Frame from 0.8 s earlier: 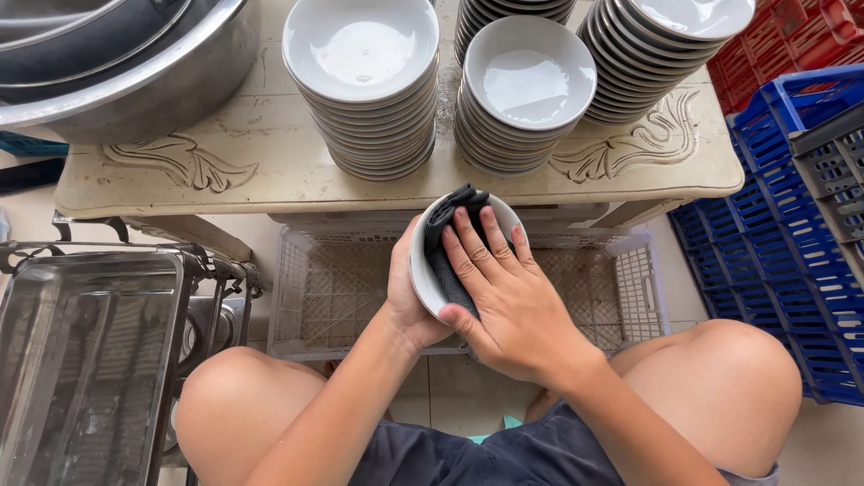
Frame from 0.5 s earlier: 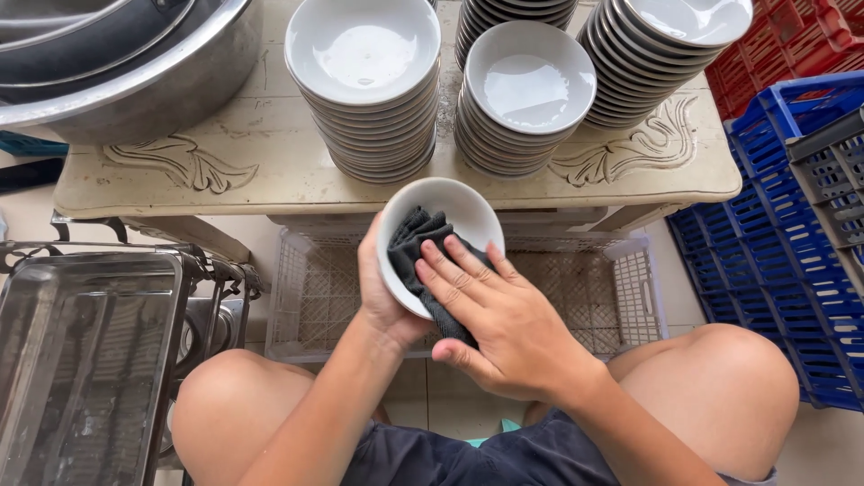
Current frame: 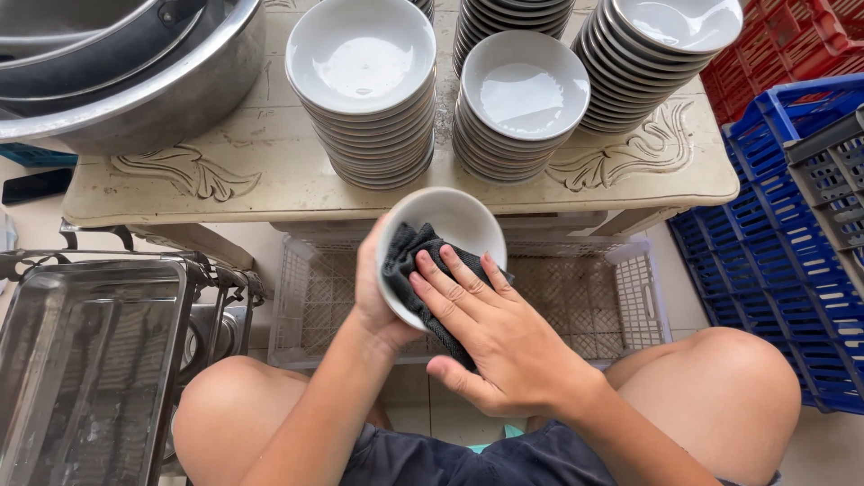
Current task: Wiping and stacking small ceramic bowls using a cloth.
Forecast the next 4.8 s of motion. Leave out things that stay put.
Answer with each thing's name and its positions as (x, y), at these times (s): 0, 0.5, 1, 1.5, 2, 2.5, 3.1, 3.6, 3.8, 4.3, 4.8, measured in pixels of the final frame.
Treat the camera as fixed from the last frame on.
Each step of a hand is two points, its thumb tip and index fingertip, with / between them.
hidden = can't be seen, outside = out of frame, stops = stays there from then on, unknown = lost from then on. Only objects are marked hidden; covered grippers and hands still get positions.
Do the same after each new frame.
small white ceramic bowl: (441, 257) (451, 254) (482, 256) (498, 255) (476, 270) (466, 263) (474, 286) (445, 255) (464, 275) (469, 257) (441, 284)
dark grey cloth: (429, 281) (443, 287) (540, 301) (568, 252) (511, 268) (444, 281) (505, 269) (498, 259) (527, 262) (531, 274) (483, 299)
left hand: (383, 211)/(423, 206) (401, 222)/(433, 203) (542, 297)/(513, 234) (431, 215)/(466, 215) (427, 217)/(466, 220) (412, 234)/(447, 232) (429, 228)/(468, 240) (377, 216)/(411, 215) (419, 215)/(447, 245) (410, 206)/(432, 248) (460, 267)/(444, 261)
right hand: (433, 361)/(417, 276) (437, 327)/(432, 282) (560, 258)/(520, 263) (587, 216)/(553, 215) (521, 252)/(491, 205) (441, 295)/(422, 261) (520, 245)/(481, 208) (522, 269)/(504, 203) (538, 224)/(497, 215) (541, 213)/(516, 246) (467, 283)/(475, 294)

